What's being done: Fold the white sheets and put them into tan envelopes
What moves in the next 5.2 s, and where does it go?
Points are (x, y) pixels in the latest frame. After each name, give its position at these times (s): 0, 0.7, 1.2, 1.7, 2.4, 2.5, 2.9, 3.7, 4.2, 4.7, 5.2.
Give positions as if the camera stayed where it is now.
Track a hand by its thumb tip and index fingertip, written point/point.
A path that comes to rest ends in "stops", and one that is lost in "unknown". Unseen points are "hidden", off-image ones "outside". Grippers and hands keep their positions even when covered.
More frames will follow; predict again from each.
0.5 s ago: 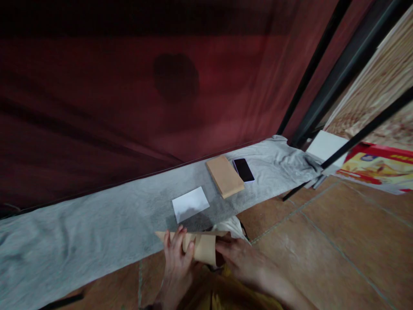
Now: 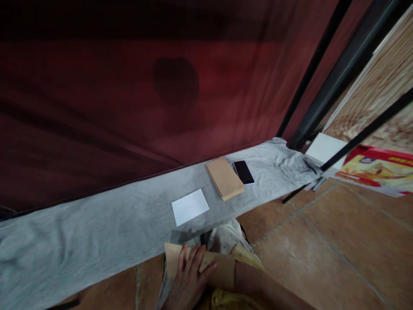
tan envelope: (201, 264) (165, 247) (160, 252) (161, 251) (160, 254) (160, 255) (164, 254) (176, 248) (178, 245) (180, 244) (179, 234)
folded white sheet: (190, 207) (190, 207) (190, 207) (198, 208) (203, 229) (203, 232) (205, 233) (201, 235) (201, 234) (203, 227) hidden
left hand: (206, 272)/(215, 261) (177, 254)/(148, 242) (173, 256)/(143, 246) (172, 256)/(145, 244) (173, 258)/(157, 241) (173, 258)/(160, 241) (176, 260)/(161, 240) (185, 258)/(173, 234) (187, 255)/(176, 231) (190, 254)/(181, 229) (186, 249)/(178, 227)

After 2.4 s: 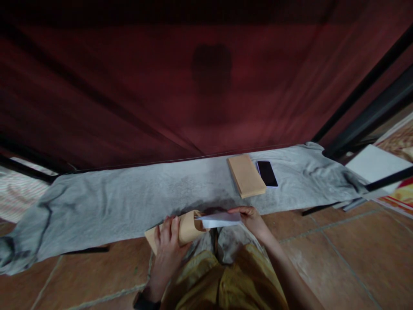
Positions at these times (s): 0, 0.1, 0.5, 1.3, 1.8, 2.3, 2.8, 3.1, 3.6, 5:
tan envelope: (178, 231) (178, 232) (181, 231) (192, 229) (195, 228) (197, 227) (197, 218) (197, 202) (198, 194) (202, 189)
left hand: (188, 237)/(177, 218) (188, 238)/(180, 219) (190, 240)/(180, 219) (198, 241)/(192, 216) (202, 238)/(195, 214) (204, 238)/(200, 214) (202, 233)/(198, 211) (194, 231)/(177, 217) (213, 221)/(210, 217) (201, 221)/(205, 210)
right hand: (234, 216)/(227, 214) (237, 218)/(227, 215) (242, 222)/(227, 219) (222, 223)/(221, 227) (222, 223)/(216, 228) (225, 225)/(220, 219) (223, 220)/(221, 220) (221, 213)/(221, 211) (217, 211)/(215, 208) (216, 208)/(214, 207)

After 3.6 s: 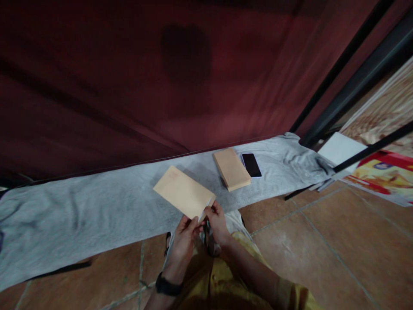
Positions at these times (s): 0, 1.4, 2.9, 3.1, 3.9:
tan envelope: (184, 193) (189, 188) (188, 189) (189, 189) (192, 188)
left hand: (201, 219)/(198, 214) (189, 219)/(193, 208) (185, 209)/(179, 202) unknown

